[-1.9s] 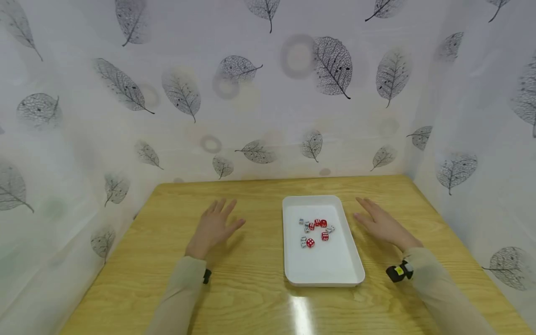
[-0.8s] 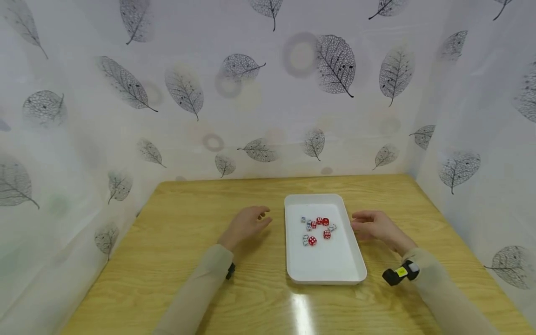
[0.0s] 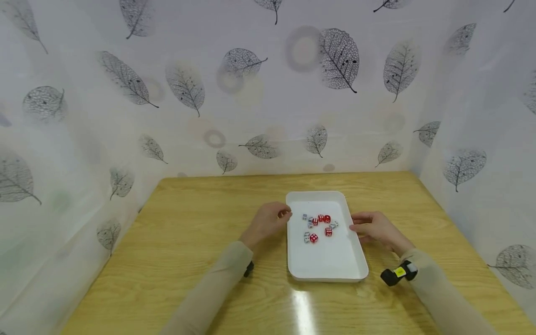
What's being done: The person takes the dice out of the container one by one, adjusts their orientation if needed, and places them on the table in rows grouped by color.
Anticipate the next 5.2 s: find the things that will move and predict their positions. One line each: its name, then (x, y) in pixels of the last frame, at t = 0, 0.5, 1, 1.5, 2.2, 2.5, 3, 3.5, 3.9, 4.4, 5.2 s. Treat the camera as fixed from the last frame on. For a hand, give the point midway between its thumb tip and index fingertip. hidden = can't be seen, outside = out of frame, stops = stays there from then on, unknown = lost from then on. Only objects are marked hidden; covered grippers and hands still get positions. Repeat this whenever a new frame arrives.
red die with white pips: (314, 238) (314, 238) (314, 238) (314, 237) (317, 231) (314, 227) (306, 219) (284, 208) (274, 208) stops
left hand: (292, 216) (307, 224) (315, 237) (315, 241) (320, 237) (318, 232) (309, 223) (287, 211) (276, 211) stops

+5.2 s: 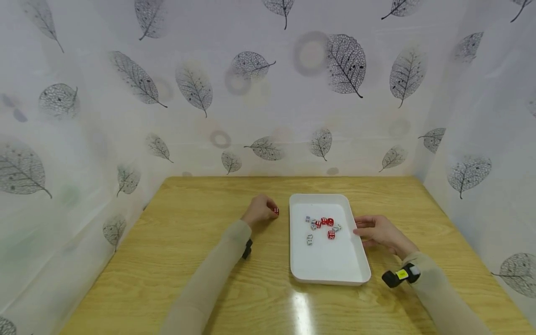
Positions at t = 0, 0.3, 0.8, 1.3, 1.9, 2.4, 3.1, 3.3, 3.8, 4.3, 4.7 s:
left hand: (278, 215) (278, 215) (276, 210) (274, 214) (294, 208) (321, 218) (328, 233) (331, 236) (332, 240) (333, 239) (333, 235)

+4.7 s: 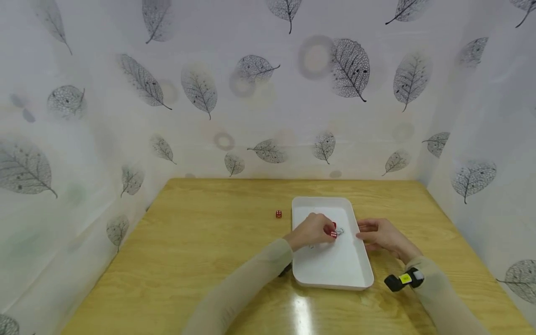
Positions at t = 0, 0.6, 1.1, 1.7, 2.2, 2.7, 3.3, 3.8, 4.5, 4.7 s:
red die with white pips: (333, 234) (326, 228) (315, 220) (299, 215) (280, 211) (266, 210) (263, 213) stops
left hand: (336, 239) (327, 232) (317, 223) (300, 219) (281, 214) (267, 214) (263, 217) (262, 217) stops

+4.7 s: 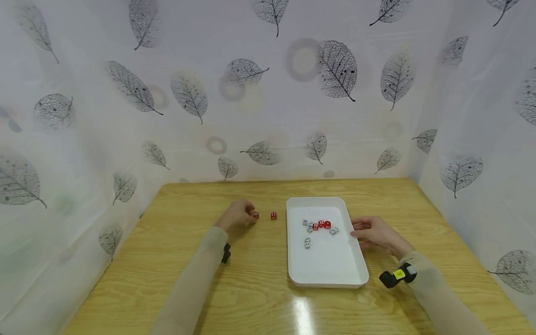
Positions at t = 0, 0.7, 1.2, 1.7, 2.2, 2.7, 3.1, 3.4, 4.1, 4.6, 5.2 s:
red die with white pips: (315, 226) (315, 226) (315, 226) (315, 226) (315, 226) (315, 226) (315, 226) (316, 225) (316, 223) (311, 217) (299, 213)
left hand: (255, 216) (260, 227) (280, 224) (299, 218) (312, 220) (317, 226) (318, 227) (319, 229) (318, 226) (314, 221) (302, 217)

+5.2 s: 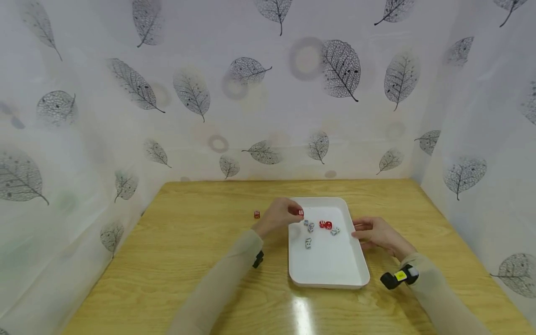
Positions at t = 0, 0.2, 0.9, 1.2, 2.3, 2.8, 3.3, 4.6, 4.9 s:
red die with white pips: (301, 213) (295, 212) (269, 211) (257, 211) (240, 213) (240, 214) (240, 214) hidden (240, 214)
left hand: (303, 217) (297, 216) (272, 215) (259, 214) (241, 216) (242, 217) (241, 218) (270, 218) (283, 219)

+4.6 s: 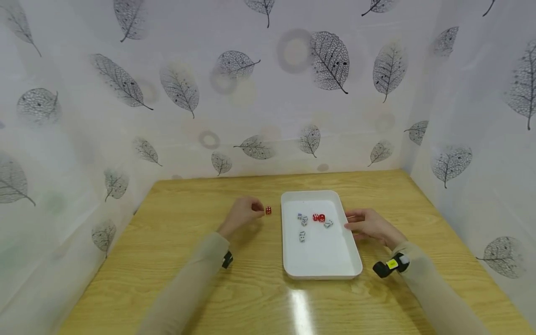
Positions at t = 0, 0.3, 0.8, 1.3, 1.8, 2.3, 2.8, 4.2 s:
red die with white pips: (316, 217) (316, 217) (316, 217) (316, 217) (316, 217) (316, 217) (315, 211) (276, 208)
left hand: (264, 213) (277, 213) (303, 210) (313, 213) (316, 218) (318, 220) (316, 214) (279, 213)

